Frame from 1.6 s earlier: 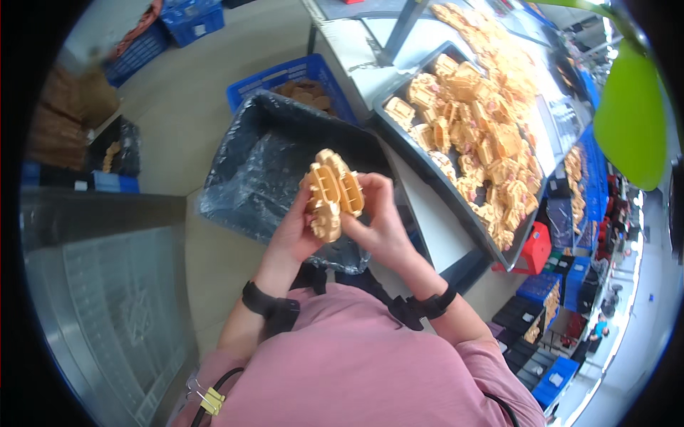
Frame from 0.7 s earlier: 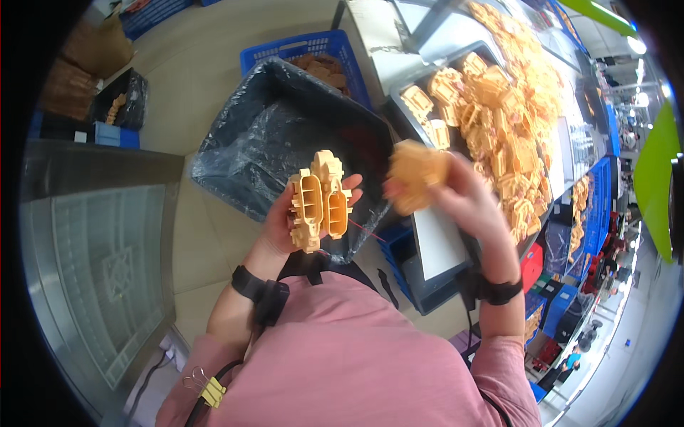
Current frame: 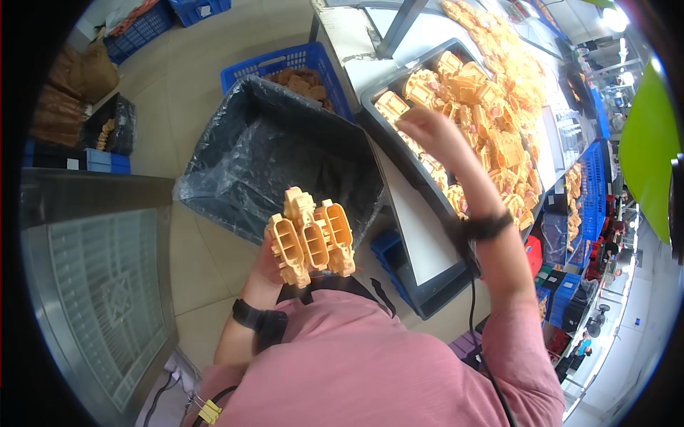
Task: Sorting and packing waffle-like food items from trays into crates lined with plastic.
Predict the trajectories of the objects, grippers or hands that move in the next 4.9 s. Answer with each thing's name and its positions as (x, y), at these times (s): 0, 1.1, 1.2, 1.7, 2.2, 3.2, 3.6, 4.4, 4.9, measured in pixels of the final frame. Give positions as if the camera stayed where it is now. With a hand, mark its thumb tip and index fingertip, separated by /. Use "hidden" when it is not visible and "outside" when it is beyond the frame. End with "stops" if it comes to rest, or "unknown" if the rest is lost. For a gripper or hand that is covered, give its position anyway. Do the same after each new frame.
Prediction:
pair of yellow waffle-like pieces: (298, 238) (281, 223) (278, 222) (254, 199) (243, 163) (260, 125) stops
yellow waffle-like piece: (337, 237) (318, 214) (315, 214) (292, 204) (264, 170) (273, 136) (274, 135) (271, 133) (270, 128)
yellow waffle-like piece: (392, 108) (349, 187) (338, 195) (299, 183) (275, 159) (284, 133) (286, 133) (286, 132) (281, 129)
left hand: (268, 221)/(310, 213) (239, 202)/(296, 184) (240, 202)/(289, 187) (230, 193)/(266, 189) (243, 156)/(253, 164) (249, 124)/(257, 127) (254, 120)/(257, 124) (257, 119)/(260, 125) (239, 126)/(247, 124)
right hand: (394, 129)/(399, 129) (376, 206)/(357, 203) (363, 217)/(343, 213) (312, 190)/(314, 175) (273, 176)/(284, 164) (280, 138)/(296, 135) (282, 136)/(297, 135) (281, 131)/(294, 139) (356, 138)/(353, 135)

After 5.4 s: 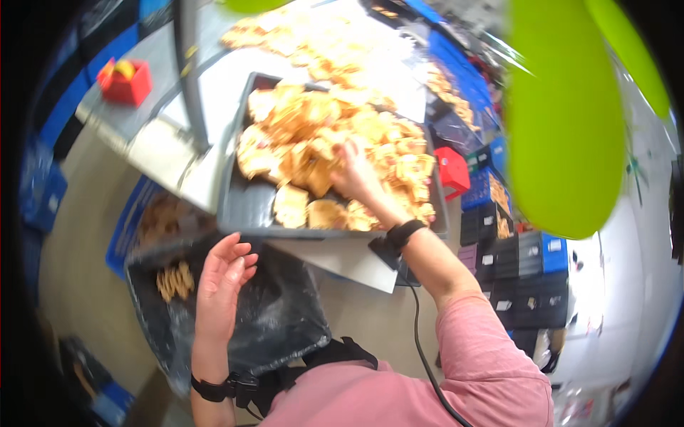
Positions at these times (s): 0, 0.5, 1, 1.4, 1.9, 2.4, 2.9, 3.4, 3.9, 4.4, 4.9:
bunch of yellow waffle-like pieces: hidden (312, 201) (263, 235) (235, 298) (228, 336) (263, 346) (236, 302) (233, 296) (232, 307) (224, 337) (214, 327)
left hand: (238, 260)/(236, 234) (304, 184)/(300, 179) (251, 223)/(264, 209) (216, 286)/(229, 277) (217, 315)/(238, 307) (249, 327)/(278, 321) (206, 305)/(227, 288) (199, 306)/(217, 281) (199, 313)/(217, 286) (193, 340)/(207, 312) (182, 336)/(200, 302)
right hand: (336, 171)/(338, 149) (312, 215)/(322, 180) (328, 186)/(329, 156) (327, 266)/(316, 233) (281, 331)/(260, 335) (291, 329)/(271, 325) (300, 163)/(317, 142) (260, 291)/(252, 257) (261, 311)/(248, 276) (261, 151)/(286, 124) (268, 176)/(275, 166)

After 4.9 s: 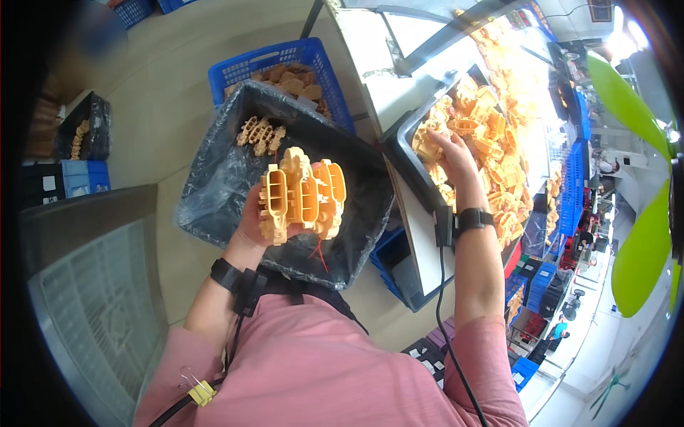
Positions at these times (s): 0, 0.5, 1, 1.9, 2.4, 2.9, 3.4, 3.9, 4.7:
bunch of yellow waffle-like pieces: (301, 196) (308, 196) (298, 200) (301, 158) (302, 156) (296, 156) stops
left hand: (265, 178)/(306, 167) (266, 196)/(296, 178) (279, 195)/(290, 196) (284, 144)/(288, 150) (283, 153)/(278, 167) (287, 157)/(283, 164) (299, 167)/(287, 174) (286, 173)/(273, 178) (392, 167)/(392, 147)
right hand: (434, 132)/(435, 130) (337, 175)/(351, 153) (317, 189)/(317, 187) (313, 162)/(322, 160) (305, 164)/(321, 155) (314, 152)/(320, 157) (320, 151)/(320, 151) (317, 168)/(318, 166) (495, 182)/(504, 180)

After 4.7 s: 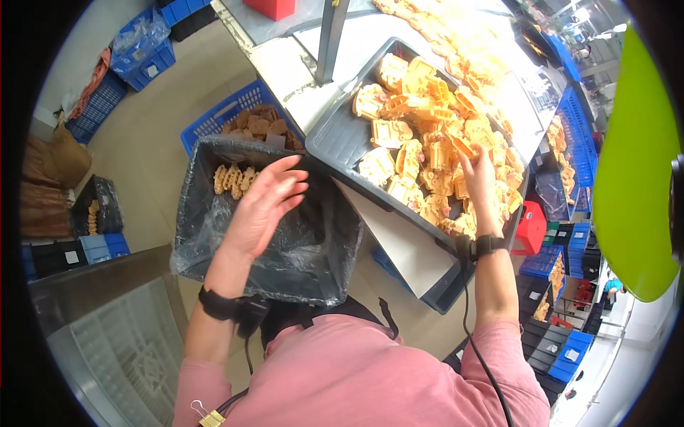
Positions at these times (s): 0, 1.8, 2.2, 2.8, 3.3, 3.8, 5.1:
bunch of yellow waffle-like pieces: (466, 146) (308, 222) (310, 222) (264, 208) (268, 193) (276, 214) (237, 232)
left hand: (289, 179)/(296, 160) (301, 217)/(314, 197) (304, 234)/(309, 202) (253, 217)/(275, 191) (243, 203)/(276, 182) (251, 215)/(271, 191) (218, 237)/(236, 225)
right hand: (461, 155)/(473, 149) (329, 210)/(326, 183) (351, 176)/(354, 146) (416, 136)/(430, 125) (307, 216)/(318, 197) (361, 178)/(362, 163) (272, 230)/(275, 208)

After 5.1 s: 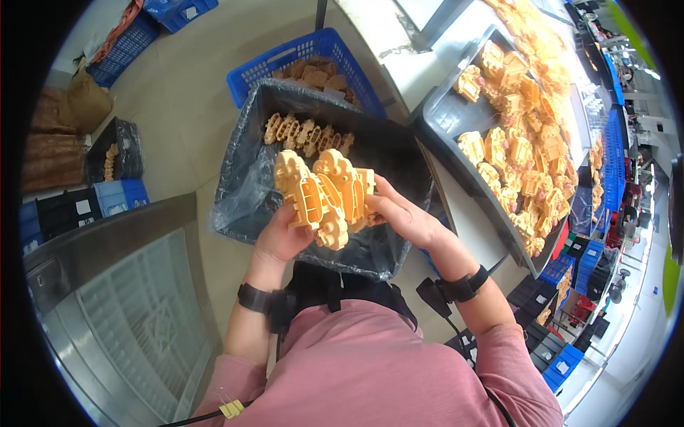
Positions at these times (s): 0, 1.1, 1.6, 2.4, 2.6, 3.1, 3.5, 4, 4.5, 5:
bunch of yellow waffle-like pieces: (326, 197) (374, 163) (367, 161) (364, 155) stops
left hand: (294, 199)/(315, 187) (359, 156)/(359, 161) (362, 172)/(352, 172) (348, 169)/(335, 168) (335, 159)/(328, 155) (301, 102)/(298, 86) (251, 169)/(253, 129) (466, 207)/(473, 154) (271, 129)/(279, 115) (293, 157)/(295, 136)
right hand: (367, 201)/(362, 174) (376, 177)/(385, 171) (381, 162)/(381, 160) (380, 165)/(388, 165) (362, 174)/(364, 166) outside unknown

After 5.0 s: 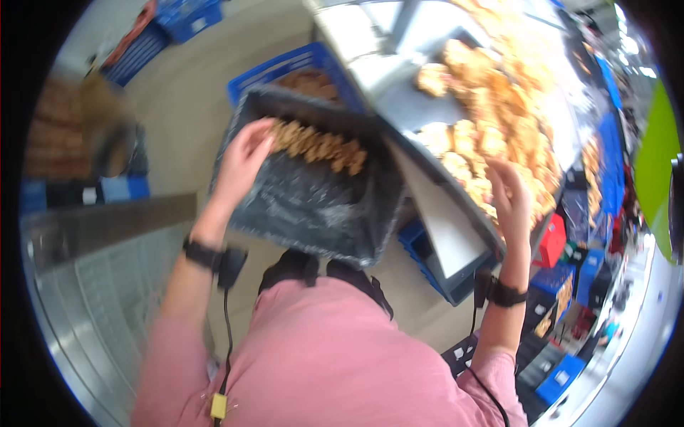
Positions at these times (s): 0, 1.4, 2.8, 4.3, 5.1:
bunch of yellow waffle-like pieces: hidden (370, 235) (328, 195) (377, 162) (375, 159)
left hand: (272, 141)/(275, 124) (369, 221)/(379, 205) (311, 195)/(319, 179) (373, 169)/(366, 171) (371, 171)/(364, 171)
right hand: (493, 175)/(491, 167) (421, 131)/(443, 112) (337, 206)/(335, 195) (374, 161)/(401, 165) (380, 169)/(387, 163)

